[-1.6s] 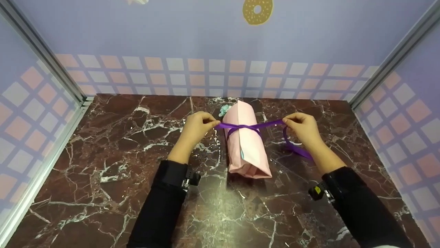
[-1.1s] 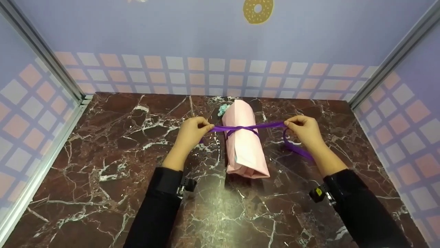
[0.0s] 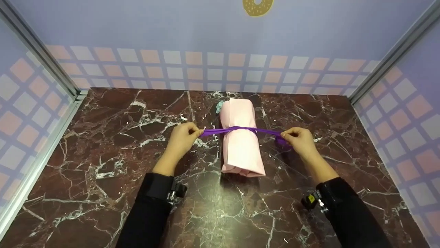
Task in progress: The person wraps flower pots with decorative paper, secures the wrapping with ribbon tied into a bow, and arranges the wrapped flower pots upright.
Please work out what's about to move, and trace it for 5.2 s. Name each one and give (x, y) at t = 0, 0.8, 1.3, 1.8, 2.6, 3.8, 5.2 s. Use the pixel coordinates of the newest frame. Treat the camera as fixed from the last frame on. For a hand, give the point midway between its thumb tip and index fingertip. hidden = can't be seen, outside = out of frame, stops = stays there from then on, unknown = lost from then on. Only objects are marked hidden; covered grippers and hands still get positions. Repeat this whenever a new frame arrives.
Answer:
left hand: (199, 130) (199, 126) (216, 127) (226, 130) (220, 133) (218, 142) (233, 111)
right hand: (280, 132) (275, 135) (263, 125) (255, 122) (254, 128) (252, 131) (253, 132)

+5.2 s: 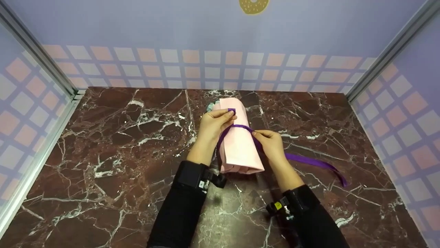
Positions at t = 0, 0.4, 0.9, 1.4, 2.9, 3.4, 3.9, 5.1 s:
left hand: (230, 110) (229, 109) (231, 109) (233, 113) (236, 112) (217, 112) (213, 120) (237, 118)
right hand: (250, 130) (260, 131) (252, 111) (231, 111) (236, 117) (241, 115) (242, 113) (245, 113)

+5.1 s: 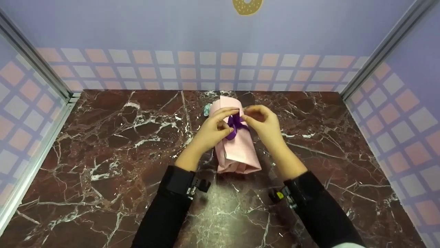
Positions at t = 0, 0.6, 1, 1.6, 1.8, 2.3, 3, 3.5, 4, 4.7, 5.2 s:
left hand: (233, 117) (234, 114) (234, 111) (228, 111) (227, 110) (227, 110) (228, 109) (227, 108) (229, 109) (229, 116) (235, 117)
right hand: (240, 113) (233, 134) (239, 134) (253, 131) (254, 126) (244, 120) (234, 115) (241, 109) (232, 114) (232, 119) (231, 119)

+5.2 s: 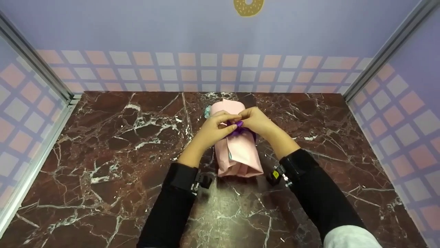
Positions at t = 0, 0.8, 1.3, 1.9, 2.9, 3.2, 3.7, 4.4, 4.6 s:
left hand: (236, 120) (234, 119) (229, 113) (231, 114) (227, 114) (226, 114) (221, 114) stops
right hand: (232, 122) (232, 123) (237, 116) (239, 113) (241, 112) (244, 113) (248, 114) (253, 110) (255, 109)

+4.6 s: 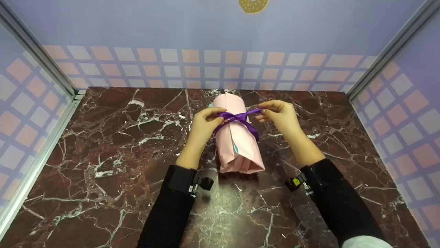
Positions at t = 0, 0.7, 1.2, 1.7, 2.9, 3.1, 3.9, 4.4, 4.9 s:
purple satin ribbon: (237, 118) (237, 119) (237, 120) (235, 123) (232, 126) (232, 127) (230, 128) stops
left hand: (222, 112) (218, 112) (213, 113) (208, 117) (200, 122) (199, 123) (195, 125) stops
right hand: (258, 106) (261, 109) (263, 114) (262, 119) (263, 124) (264, 124) (265, 127) stops

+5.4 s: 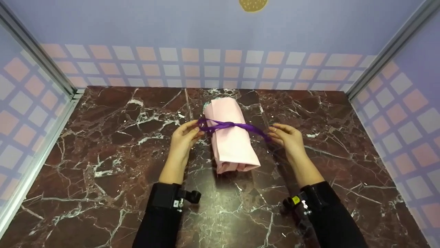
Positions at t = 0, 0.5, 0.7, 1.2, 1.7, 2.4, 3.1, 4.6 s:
flower pot wrapped in pink paper: (230, 135) (230, 135) (230, 135) (231, 135) (231, 135) (232, 135) (233, 133) (237, 113)
purple satin ribbon: (230, 125) (229, 125) (228, 125) (227, 124) (229, 127) (232, 127) (232, 130) (238, 135)
left hand: (197, 123) (206, 131) (211, 132) (213, 129) (219, 128) (224, 128) (228, 129) unknown
right hand: (270, 125) (255, 124) (247, 126) (232, 123) (237, 132) (243, 132) (237, 130) (240, 122)

